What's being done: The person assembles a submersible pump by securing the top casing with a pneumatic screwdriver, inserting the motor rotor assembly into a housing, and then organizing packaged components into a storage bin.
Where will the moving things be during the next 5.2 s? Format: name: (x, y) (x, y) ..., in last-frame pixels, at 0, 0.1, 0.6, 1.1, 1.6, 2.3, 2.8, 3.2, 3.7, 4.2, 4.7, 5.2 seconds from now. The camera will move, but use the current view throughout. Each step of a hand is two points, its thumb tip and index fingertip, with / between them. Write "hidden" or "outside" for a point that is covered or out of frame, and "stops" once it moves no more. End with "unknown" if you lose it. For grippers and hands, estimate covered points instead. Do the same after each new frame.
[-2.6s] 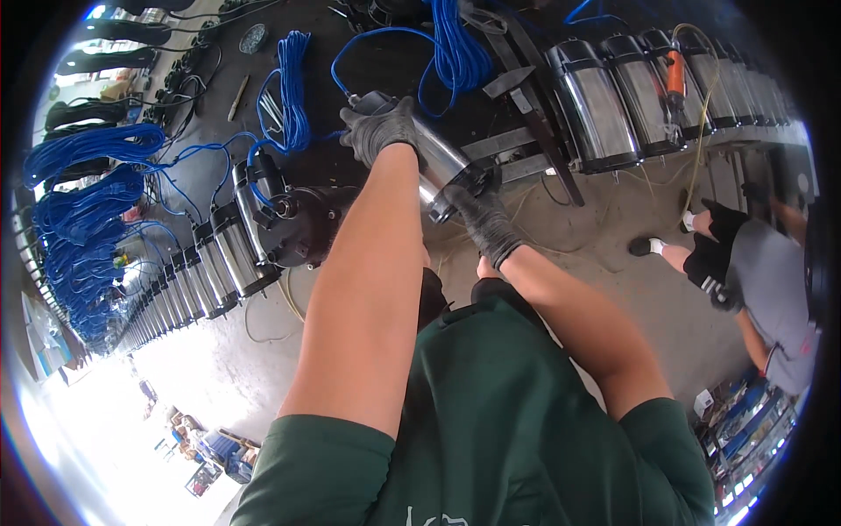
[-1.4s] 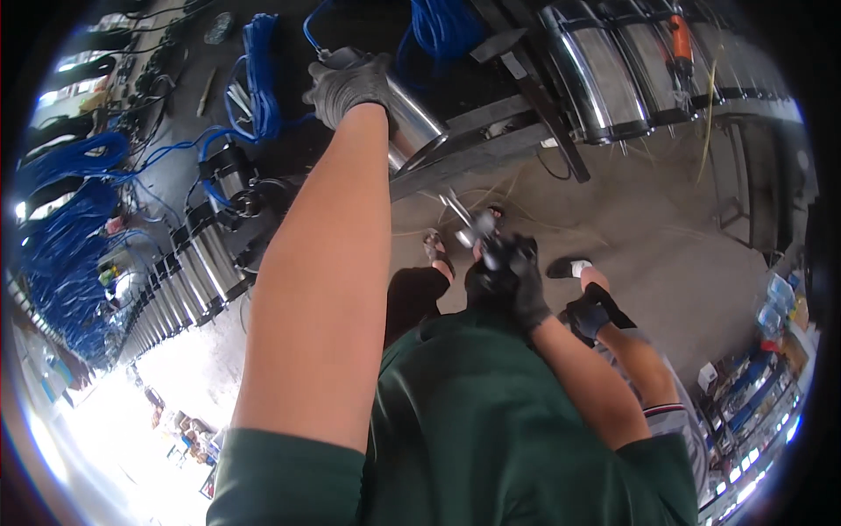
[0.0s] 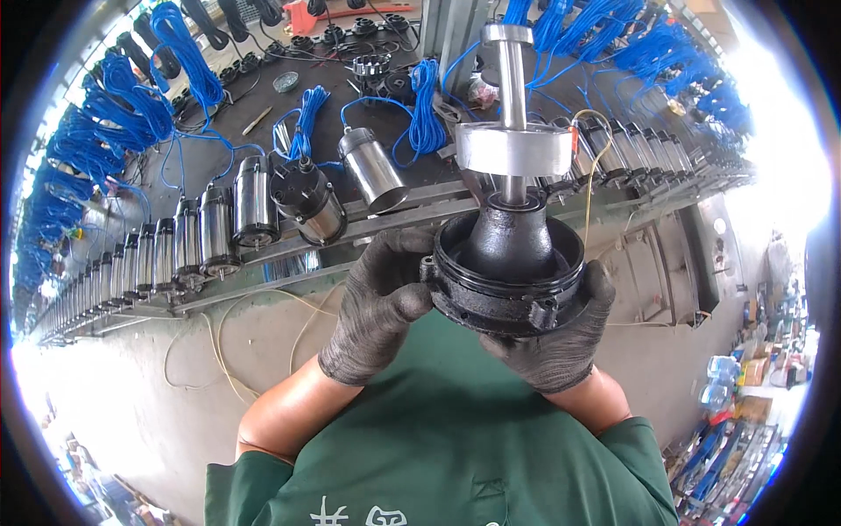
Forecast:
rotor assembly with black end cap: (513, 210) (528, 206) (546, 210) (551, 210) (549, 208) (541, 217) (526, 223) (522, 221) (521, 218) (522, 230) (527, 236) (506, 247)
left hand: (429, 300)/(436, 230) (449, 305)/(449, 230) (482, 316)/(475, 227) (479, 322)/(470, 237) (472, 305)/(462, 237) (495, 297)/(505, 278) (499, 299)/(495, 287) (490, 308)/(480, 296) (483, 311)/(473, 300) (494, 269)/(464, 181) (513, 243)/(492, 190) (516, 276)/(490, 200)
right hand: (610, 247)/(510, 225) (623, 247)/(520, 226) (648, 244)/(549, 224) (657, 234)/(545, 219) (646, 231)/(535, 225) (668, 227)/(549, 209) (663, 227)/(540, 218) (650, 240)/(534, 218) (648, 280)/(542, 208) (607, 337)/(536, 232) (562, 368)/(538, 243) (519, 370)/(520, 248)

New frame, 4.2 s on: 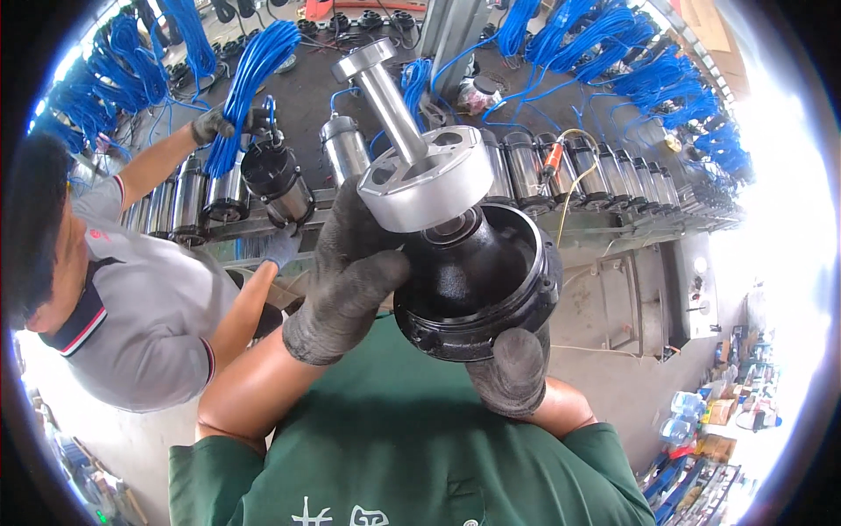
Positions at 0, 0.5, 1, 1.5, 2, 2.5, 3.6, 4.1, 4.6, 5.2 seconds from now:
rotor assembly with black end cap: (449, 226) (454, 233) (438, 244) (438, 237) (438, 218) (435, 204) (421, 190) (418, 200) (417, 181) (423, 189)
left hand: (407, 262)/(404, 171) (436, 238)/(430, 183) (436, 274)/(430, 195) (428, 256)/(429, 188) (429, 227)/(429, 170) (425, 209)/(426, 134) (400, 193)/(372, 137) (399, 203)/(382, 137) (389, 192)/(385, 139) (416, 206)/(395, 119)
right hand: (527, 356)/(474, 233) (474, 381)/(470, 243) (442, 377)/(457, 248) (430, 371)/(449, 241) (415, 362)/(438, 246) (409, 343)/(418, 243) (432, 331)/(414, 237) (429, 265)/(431, 176) (504, 331)/(499, 150) (438, 321)/(458, 189)

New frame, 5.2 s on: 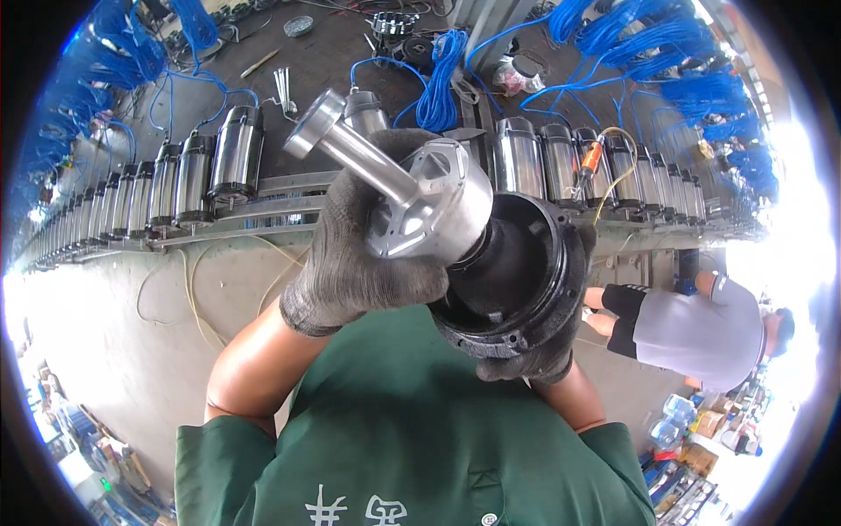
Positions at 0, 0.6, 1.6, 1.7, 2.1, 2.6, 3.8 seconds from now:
rotor assembly with black end cap: (463, 237) (456, 173) (503, 177) (502, 185) (527, 197) (544, 191) (524, 169)
left hand: (456, 269)/(434, 141) (476, 239)/(495, 122) (503, 247)/(521, 159) (514, 257)/(534, 189) (545, 282)/(563, 161) (492, 285)/(444, 115) (514, 248)/(430, 101)
right hand: (462, 376)/(500, 227) (485, 256)/(526, 150) (567, 231)/(557, 170) (551, 227)/(546, 170) (516, 233)/(543, 149) (504, 218)/(534, 167) (542, 238)/(547, 149)

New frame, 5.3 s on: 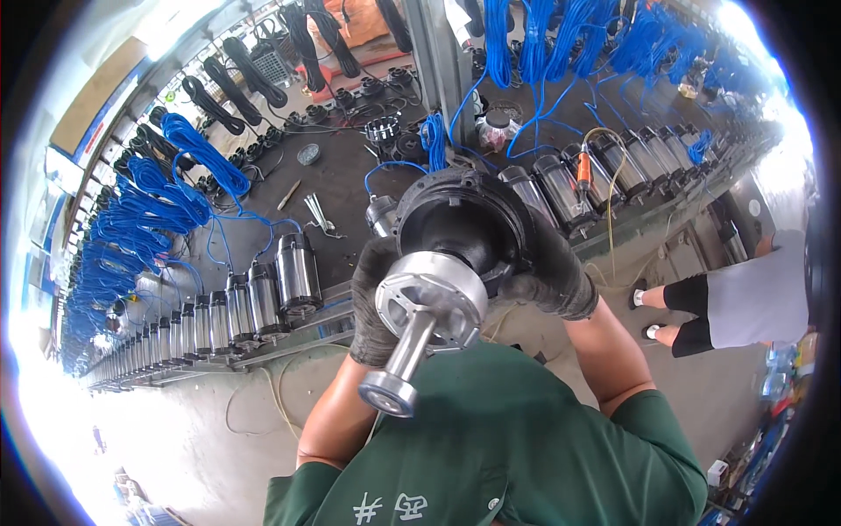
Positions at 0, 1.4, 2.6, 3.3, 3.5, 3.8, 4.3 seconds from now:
rotor assembly with black end cap: (443, 270) (439, 286) (484, 273) (431, 253) (421, 251) (418, 248) (389, 279)
left hand: (385, 261)/(408, 245) (396, 276)/(390, 242) (436, 282)/(409, 271) (422, 290)/(419, 257) (418, 283)/(418, 248) (407, 282)/(410, 259) (379, 281)/(365, 249)
right hand: (506, 302)/(486, 190) (501, 266)/(482, 218) (510, 205)/(450, 230) (515, 232)/(459, 228) (508, 278)/(457, 242) (483, 292)/(443, 247) (432, 302)/(412, 273)

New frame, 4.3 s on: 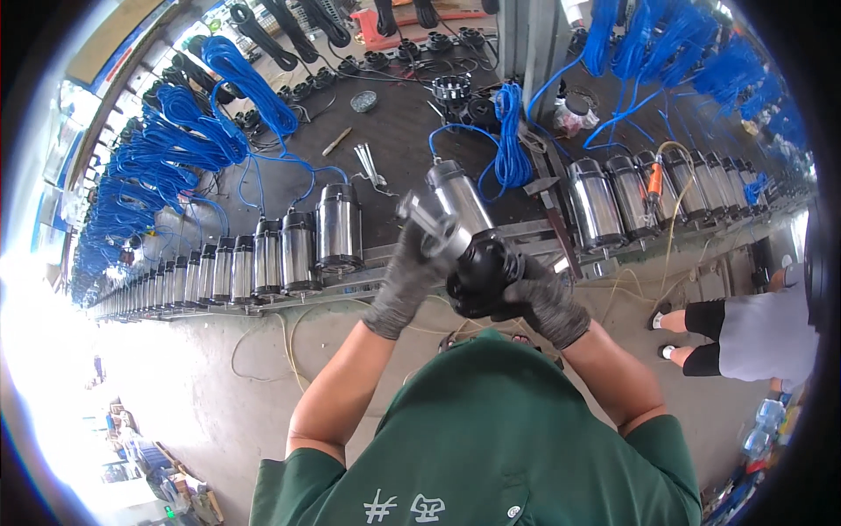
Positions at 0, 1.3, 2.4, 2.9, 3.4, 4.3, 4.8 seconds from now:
rotor assembly with black end cap: (467, 260) (418, 248) (410, 245) stops
left hand: (455, 261)/(440, 219) (406, 263)/(409, 243) (412, 268)/(407, 245) (407, 266)/(405, 243) (407, 255)/(406, 245) (402, 252)/(396, 250) (391, 249)/(390, 246)
right hand: (513, 297)/(492, 259) (428, 275)/(431, 242) (412, 267)/(414, 242) (409, 263)/(417, 247) (407, 266)/(417, 244) (537, 352)/(544, 336) (564, 367)/(568, 351)

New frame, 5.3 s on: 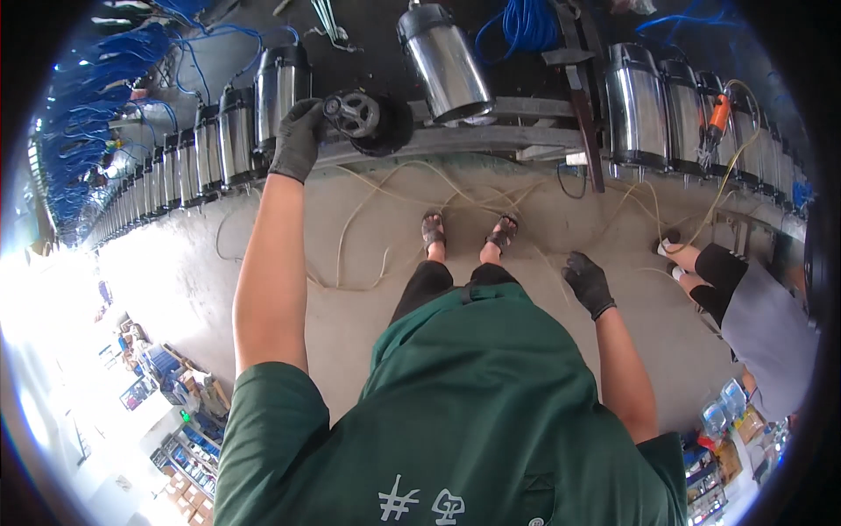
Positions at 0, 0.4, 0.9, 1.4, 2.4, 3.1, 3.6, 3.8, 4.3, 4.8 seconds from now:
rotor assembly with black end cap: (368, 118) (368, 118) (368, 118) (368, 118) (378, 116) (494, 127) hidden hidden hidden hidden
left hand: (324, 107)/(325, 102) (317, 113)/(320, 107) outside unknown
right hand: (564, 271)/(571, 255) (567, 257)/(572, 249) (585, 243)/(584, 240) (535, 287)/(547, 285) (506, 229)/(512, 214) (706, 282)/(475, 92) unknown

